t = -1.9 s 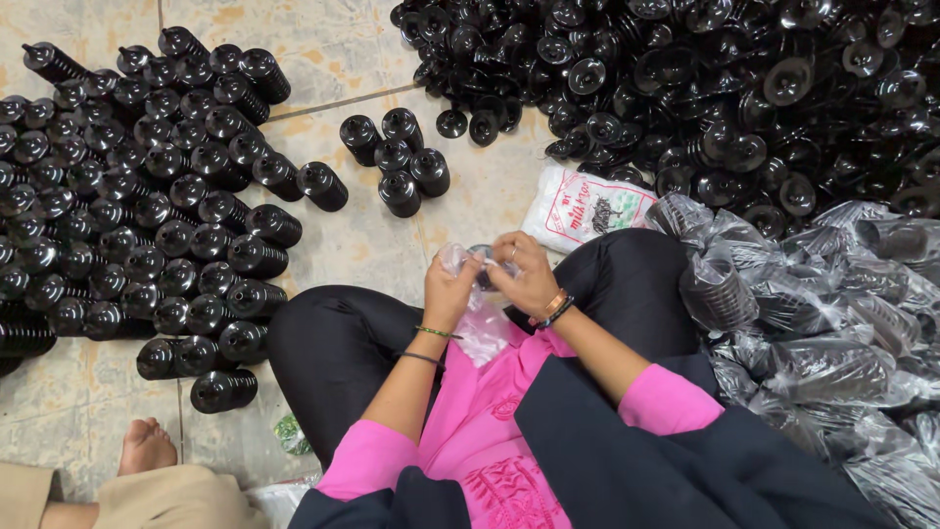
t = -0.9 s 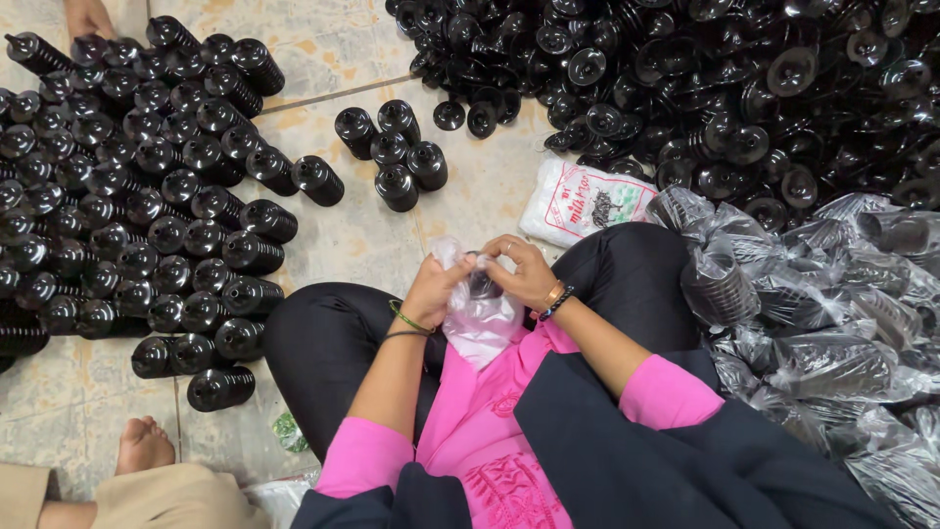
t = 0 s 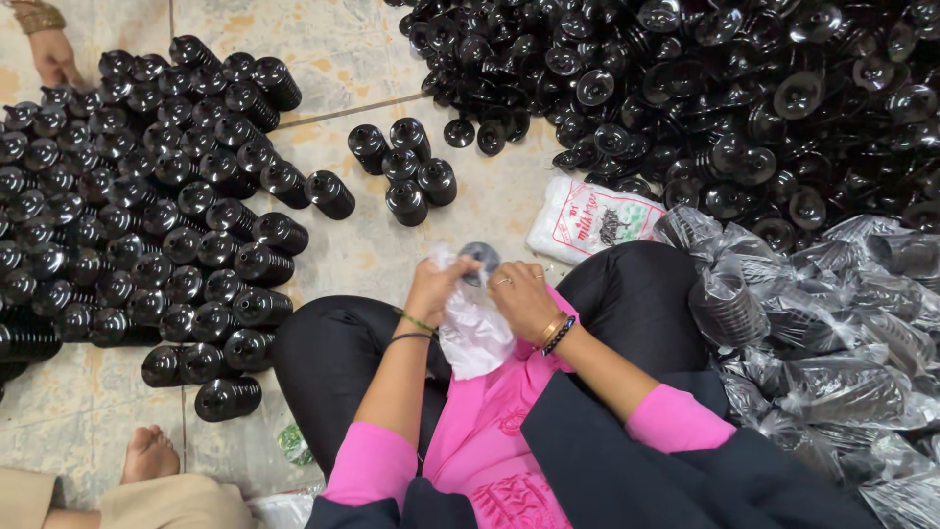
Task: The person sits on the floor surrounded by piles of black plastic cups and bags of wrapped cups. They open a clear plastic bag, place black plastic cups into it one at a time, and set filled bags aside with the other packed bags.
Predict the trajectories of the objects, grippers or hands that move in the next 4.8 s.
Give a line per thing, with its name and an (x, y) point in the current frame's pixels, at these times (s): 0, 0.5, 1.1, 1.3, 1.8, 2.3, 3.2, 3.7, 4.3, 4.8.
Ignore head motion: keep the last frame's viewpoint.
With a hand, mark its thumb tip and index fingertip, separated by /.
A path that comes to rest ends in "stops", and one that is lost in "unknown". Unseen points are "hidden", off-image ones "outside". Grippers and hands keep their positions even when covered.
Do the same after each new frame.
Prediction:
bunch of clear plastic bags: (472, 323) (477, 327) (477, 313) (486, 300) (481, 326) (456, 310) (442, 297) (469, 311) (472, 345) (449, 412)
bagged stack of black cups: (479, 264) (500, 298) (497, 301) (502, 303) (492, 271) (618, 241) hidden hidden hidden hidden
stack of black plastic cups: (436, 181) (436, 181) (436, 181) (436, 181) (436, 181) (436, 181) (441, 189) (502, 270) stops
left hand: (469, 262)/(472, 263) (492, 274)/(485, 274) (481, 279)/(480, 272) (484, 281)/(488, 271) (482, 264)/(477, 260) (423, 232)/(441, 242) (433, 235)/(431, 238) (462, 240)/(465, 236) (468, 263)/(474, 278) (466, 343)/(460, 358)
right hand: (500, 289)/(497, 278) (498, 277)/(494, 266) (499, 275)/(499, 272) (500, 272)/(503, 268) (497, 270)/(501, 268) (664, 196)/(661, 197) (434, 214)/(437, 166) (478, 247)/(477, 244) (500, 261)/(499, 266) (533, 317)/(532, 327)

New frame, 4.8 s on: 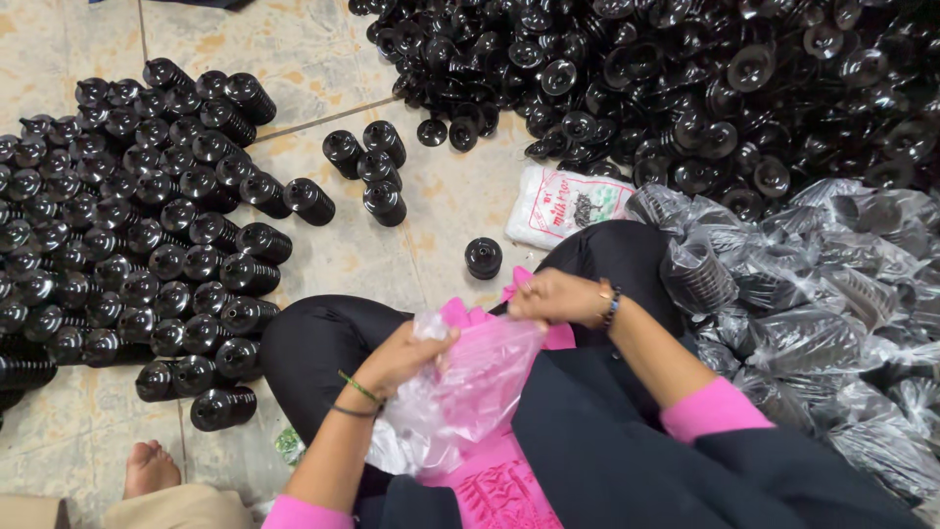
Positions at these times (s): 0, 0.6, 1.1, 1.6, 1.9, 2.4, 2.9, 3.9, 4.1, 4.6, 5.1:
bunch of clear plastic bags: (441, 404) (471, 299) (468, 299) (437, 310) (457, 308) (464, 319) (464, 322) (470, 324) (462, 316) (460, 323) (461, 310)
stack of black plastic cups: (483, 259) (483, 259) (472, 249) (487, 245) (464, 272) (479, 281) (468, 260) (456, 254) (463, 259) (476, 281) (473, 282)
left hand: (452, 335)/(449, 350) (463, 255)/(460, 259) (444, 221)/(448, 227) (448, 264)/(446, 256) (446, 240)/(450, 247) (476, 272)/(465, 265) (463, 260)/(455, 261) (457, 256)/(458, 252) (453, 254)/(446, 253) (471, 266)/(469, 261) (465, 265)/(457, 263)
right hand: (516, 305)/(517, 315) (484, 248)/(499, 245) (475, 243)/(475, 235) (522, 229)/(515, 227) (496, 261)/(490, 254) (475, 252)/(478, 245) (471, 265)/(480, 262) (471, 269)/(471, 257) (484, 247)/(486, 248) (480, 264)/(477, 257) (474, 265)/(476, 259)

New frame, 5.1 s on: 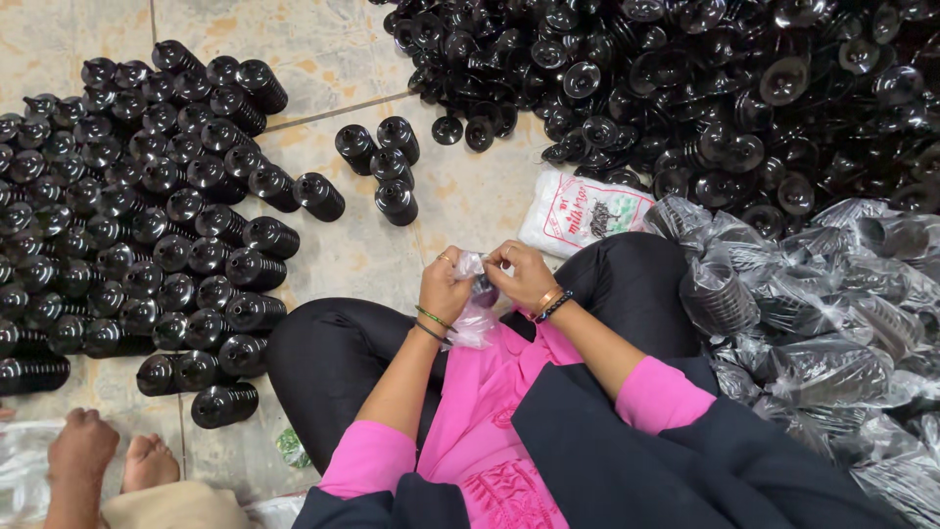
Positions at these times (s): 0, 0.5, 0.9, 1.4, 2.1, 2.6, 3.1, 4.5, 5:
bunch of clear plastic bags: (470, 313) (472, 307) (478, 325) (472, 313) (464, 305) (439, 306) (437, 290) (484, 356) (439, 365)
stack of black plastic cups: (485, 287) (487, 296) (490, 283) (467, 254) (515, 236) (632, 225) (768, 212) stops
stack of black plastic cups: (397, 203) (397, 203) (397, 203) (397, 203) (397, 203) (397, 203) (398, 201) (474, 246) (474, 246)
left hand: (476, 267)/(467, 265) (473, 273)/(475, 260) (472, 256)/(470, 253) (457, 245)/(454, 246) (444, 237)/(448, 241) (414, 227)/(422, 231) (399, 225)/(401, 223) (454, 289)/(463, 304) (451, 281)/(452, 285)
right hand: (485, 268)/(487, 262) (490, 265)/(489, 264) (485, 265)/(488, 257) (509, 236)/(512, 235) (543, 218)/(540, 214) (727, 172)/(735, 170) (387, 214)/(378, 192) (501, 261)/(501, 268) (504, 268)/(504, 272)

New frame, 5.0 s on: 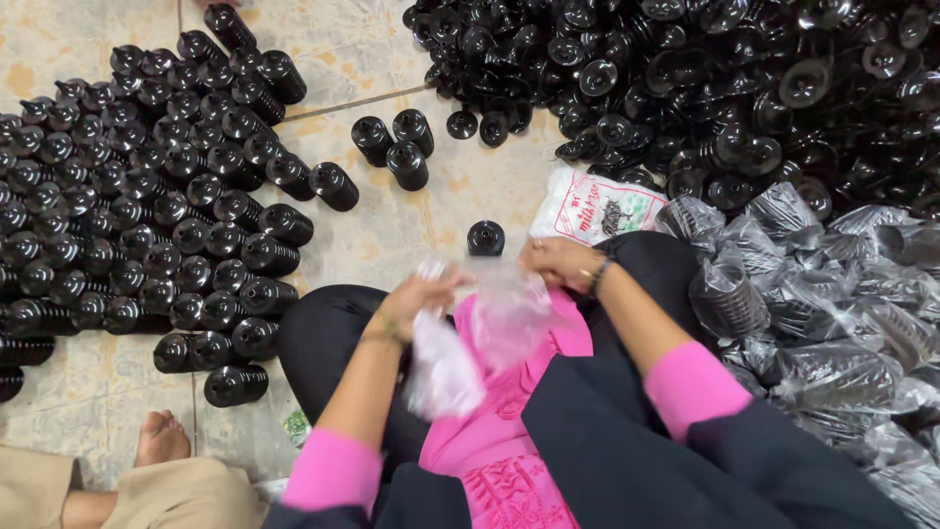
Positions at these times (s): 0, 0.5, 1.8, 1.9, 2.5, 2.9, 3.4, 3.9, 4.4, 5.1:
bunch of clear plastic bags: (445, 357) (477, 300) (469, 306) (470, 308) (475, 285) (471, 296) (472, 289) (475, 291) (481, 298) (484, 276)
stack of black plastic cups: (485, 241) (483, 250) (503, 285) (507, 274) (493, 255) (488, 283) (495, 273) (483, 257) (497, 268) (493, 251)
left hand: (460, 275)/(461, 279) (466, 240)/(454, 240) (490, 249)/(487, 262) (496, 261)/(492, 268) (488, 248)/(477, 253) (490, 260)/(480, 259) (489, 256)/(483, 252) (475, 241)/(469, 239) (496, 256)/(490, 255) (489, 253)/(482, 252)
right hand: (513, 264)/(513, 267) (482, 238)/(481, 240) (495, 251)/(496, 249) (495, 245)/(493, 246) (495, 255)/(503, 249) (493, 264)/(497, 262) (494, 256)/(497, 249) (504, 240)/(509, 241) (496, 262)/(496, 251) (497, 255)/(504, 251)

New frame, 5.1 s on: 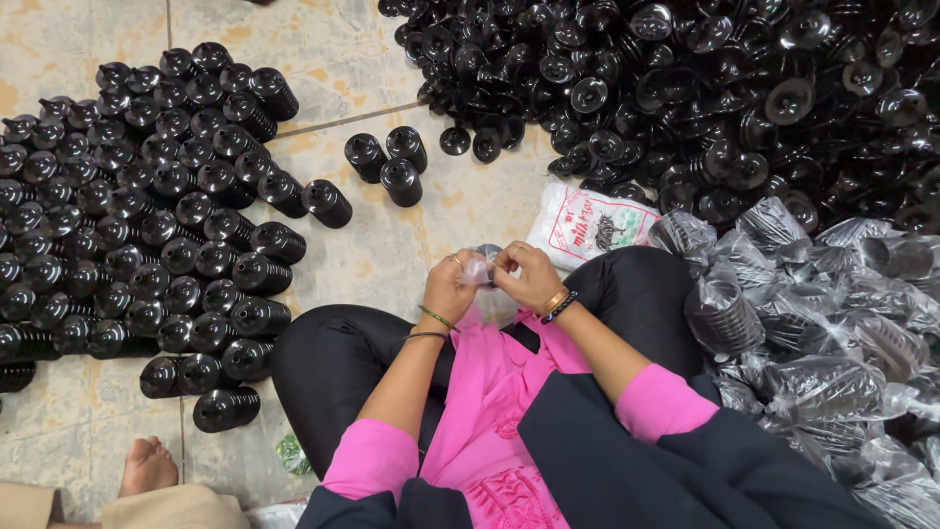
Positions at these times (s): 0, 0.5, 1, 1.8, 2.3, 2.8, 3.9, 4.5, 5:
bunch of clear plastic bags: (479, 291) (483, 283) (472, 306) (431, 296) (429, 301) (445, 298) (467, 308) (469, 315) (464, 369)
stack of black plastic cups: (488, 266) (492, 279) (494, 288) (786, 257) hidden hidden hidden hidden hidden
stack of black plastic cups: (399, 182) (399, 182) (399, 182) (399, 182) (399, 182) (467, 230) (487, 253) stops
left hand: (483, 268)/(477, 266) (484, 277)/(482, 266) (474, 258)/(472, 259) (384, 227)/(412, 238) (401, 228)/(404, 231) (418, 225)/(420, 226) (468, 265)/(468, 262) (469, 270)/(465, 267) (454, 313)/(452, 328)
right hand: (492, 269)/(498, 265) (496, 268)/(498, 265) (488, 270)/(489, 261) (854, 207)/(855, 217) (429, 185)/(428, 159) (453, 240)/(448, 231) (486, 263)/(485, 259) (492, 258)/(490, 263) (521, 278)/(517, 290)

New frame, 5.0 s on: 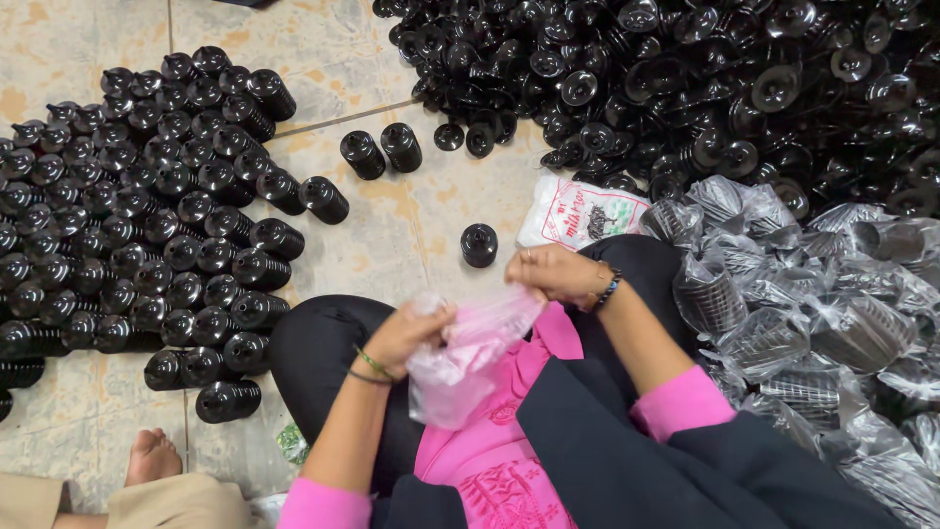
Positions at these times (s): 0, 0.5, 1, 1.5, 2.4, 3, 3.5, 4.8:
bunch of clear plastic bags: (460, 360) (469, 292) (476, 304) (437, 307) (468, 324) (453, 314) (453, 324) (462, 322)
stack of black plastic cups: (479, 245) (479, 245) (480, 249) (492, 264) (484, 276) (458, 253) (484, 282) (481, 290)
left hand: (449, 305)/(448, 320) (458, 233)/(461, 237) (459, 236)/(454, 237) (456, 260)/(454, 256) (479, 256)/(479, 269) (447, 242)/(447, 250) (455, 259)/(455, 268) (473, 262)/(461, 265)
right hand: (515, 270)/(512, 282) (489, 228)/(498, 234) (485, 247)/(483, 231) (506, 225)/(511, 223) (494, 246)/(502, 242) (487, 256)/(500, 223) (473, 241)/(467, 228) (474, 274)/(479, 270)

